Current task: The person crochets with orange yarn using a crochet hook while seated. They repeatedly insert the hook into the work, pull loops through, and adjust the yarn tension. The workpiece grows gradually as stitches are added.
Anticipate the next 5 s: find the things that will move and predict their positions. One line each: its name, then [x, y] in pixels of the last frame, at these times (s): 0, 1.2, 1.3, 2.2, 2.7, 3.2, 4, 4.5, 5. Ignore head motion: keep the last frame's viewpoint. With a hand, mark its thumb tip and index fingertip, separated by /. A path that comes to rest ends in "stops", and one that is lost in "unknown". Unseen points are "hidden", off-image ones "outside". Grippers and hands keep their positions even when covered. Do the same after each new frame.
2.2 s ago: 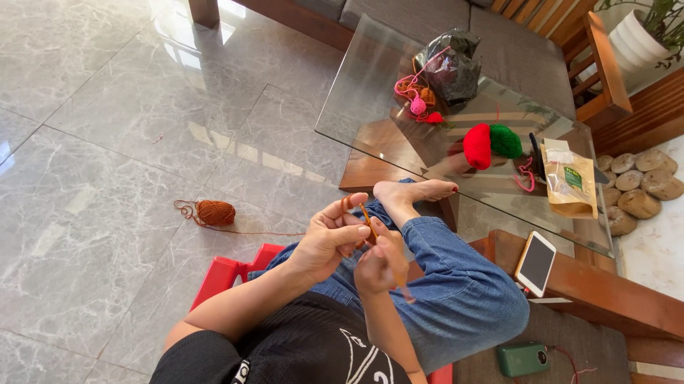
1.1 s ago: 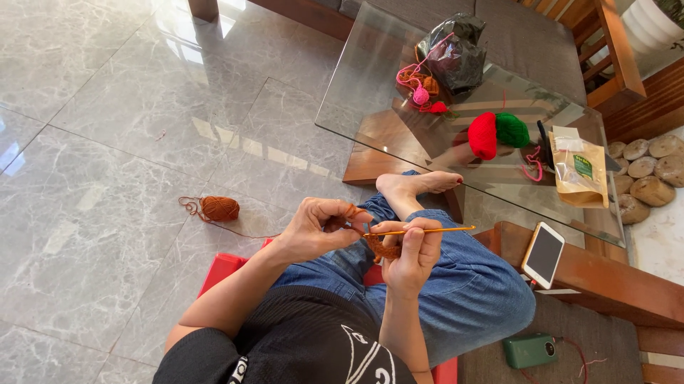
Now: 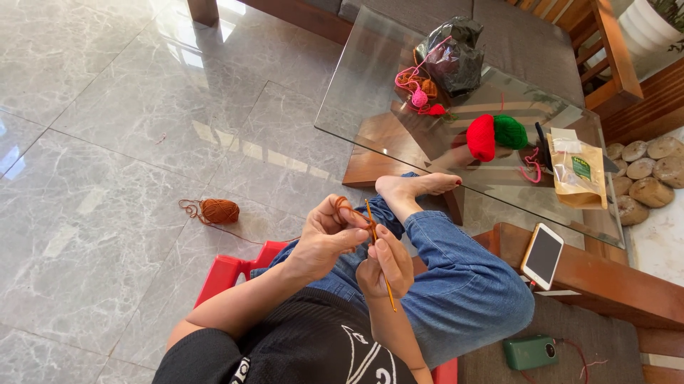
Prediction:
orange crochet hook: [381, 256] [397, 236] [397, 237] [377, 254] [401, 260] [412, 264] [418, 256] [425, 252] [422, 259]
rust-orange crochet piece: [370, 231] [372, 244] [374, 242] [356, 229] [366, 243] [360, 255] [354, 264] [368, 246] [376, 245]
left hand: [367, 234]/[352, 215] [366, 238]/[365, 189] [363, 241]/[366, 183] [368, 232]/[355, 181] [364, 239]/[355, 176] [360, 243]/[371, 199] [361, 247]/[371, 210] [369, 237]/[370, 199] [374, 243]/[373, 198]
right hand: [372, 247]/[375, 242] [400, 235]/[392, 231] [393, 236]/[390, 230] [365, 234]/[367, 232] [394, 256]/[387, 245] [412, 267]/[401, 257] [421, 258]/[407, 254] [425, 250]/[412, 248] [419, 256]/[409, 253]

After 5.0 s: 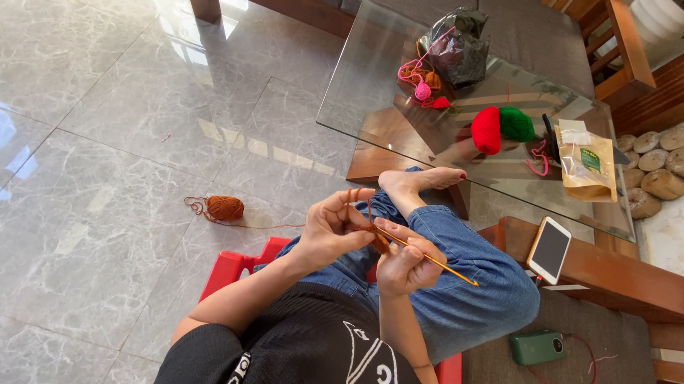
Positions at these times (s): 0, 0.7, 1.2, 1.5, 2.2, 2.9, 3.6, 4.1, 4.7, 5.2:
orange crochet hook: [424, 255] [415, 261] [427, 258] [432, 250] [428, 246] [422, 256] [422, 226] [396, 214] [424, 223] [401, 216]
rust-orange crochet piece: [377, 241] [380, 242] [360, 245] [368, 242] [369, 244] [370, 240] [377, 235] [376, 231] [367, 231] [369, 219]
left hand: [376, 240]/[374, 194] [370, 236]/[370, 195] [363, 236]/[368, 197] [368, 238]/[371, 209] [370, 238]/[372, 221] [373, 237]/[375, 225] [373, 238]/[370, 232] [376, 237]/[377, 217] [372, 227]/[369, 215] [371, 220]/[368, 212]
right hand: [421, 251]/[411, 249] [404, 255]/[408, 251] [419, 255]/[419, 251] [427, 244]/[425, 244] [423, 240]/[422, 240] [407, 247]/[409, 246] [414, 224]/[414, 222] [404, 209]/[399, 209] [423, 218]/[421, 217] [391, 218]/[385, 208]

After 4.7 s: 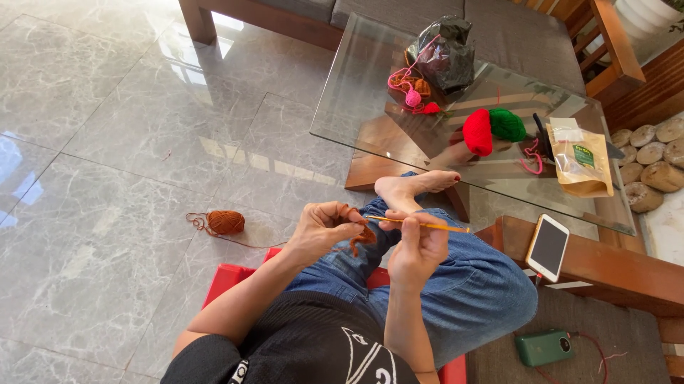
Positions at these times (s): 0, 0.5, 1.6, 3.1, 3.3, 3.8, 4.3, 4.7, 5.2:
orange crochet hook: [416, 224] [392, 218] [372, 228] [418, 245] [417, 245] [415, 246] [410, 247] [393, 220] [395, 218]
left hand: [366, 231]/[362, 218] [364, 224]/[360, 216] [358, 230]/[359, 212] [357, 226]/[362, 218] [357, 226]/[362, 219] [357, 227]/[362, 221] [362, 231]/[364, 219] [369, 230]/[358, 195] [333, 213]/[341, 192]
right hand: [414, 219]/[413, 218] [382, 220]/[376, 211] [370, 222]/[365, 220] [419, 245]/[392, 233] [420, 244]/[391, 235] [419, 246]/[389, 236] [398, 239]/[382, 232] [379, 214]/[374, 213] [388, 215]/[382, 216]

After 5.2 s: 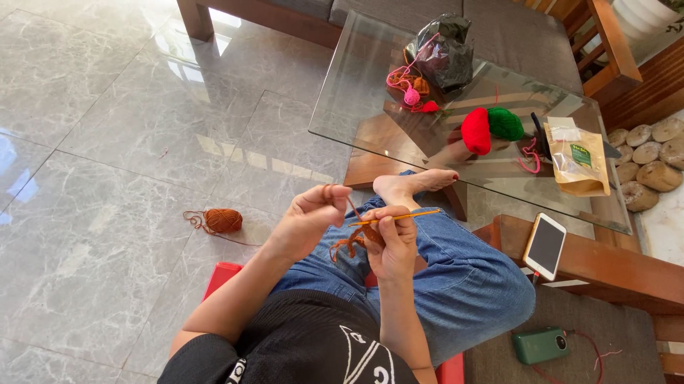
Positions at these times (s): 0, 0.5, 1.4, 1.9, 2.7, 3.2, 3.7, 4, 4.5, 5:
orange crochet hook: [395, 218] [394, 234] [387, 252] [401, 222] [411, 232] [386, 254] [378, 257] [402, 248] [387, 224] [381, 237]
left hand: [334, 212]/[341, 191] [364, 235]/[357, 192] [362, 237]/[359, 195] [359, 241]/[362, 200] [357, 232]/[358, 203] [354, 220]/[354, 208] [357, 232]/[352, 199] [352, 228]/[349, 210] [358, 231]/[347, 178] [361, 231]/[347, 177]
right hand: [389, 215]/[382, 216] [377, 226]/[374, 224] [371, 228]/[371, 234] [398, 218]/[394, 217] [394, 230]/[389, 230] [367, 236]/[366, 230] [363, 242]/[364, 236] [383, 236]/[380, 236] [377, 221]/[371, 217] [361, 228]/[365, 222]

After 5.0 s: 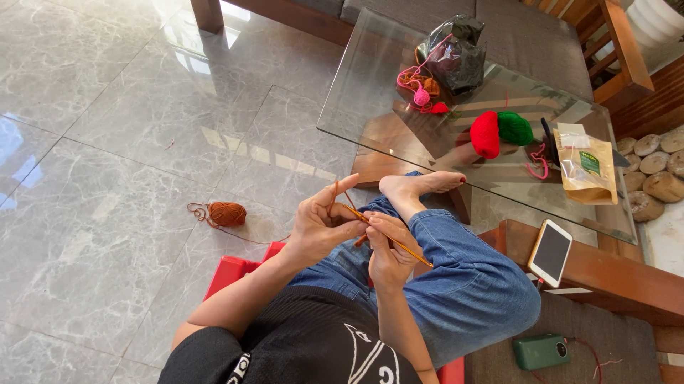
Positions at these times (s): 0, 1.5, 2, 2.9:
orange crochet hook: [389, 237] [408, 243] [414, 249] [414, 234]
rust-orange crochet piece: [361, 230] [370, 234] [354, 254] [361, 248]
left hand: [369, 230]/[357, 175] [363, 238]/[351, 175] [353, 245]/[364, 190] [360, 242]/[370, 201]
right hand: [369, 227]/[373, 221] [391, 237]/[390, 231] [401, 242]/[395, 239] [405, 233]/[399, 231]

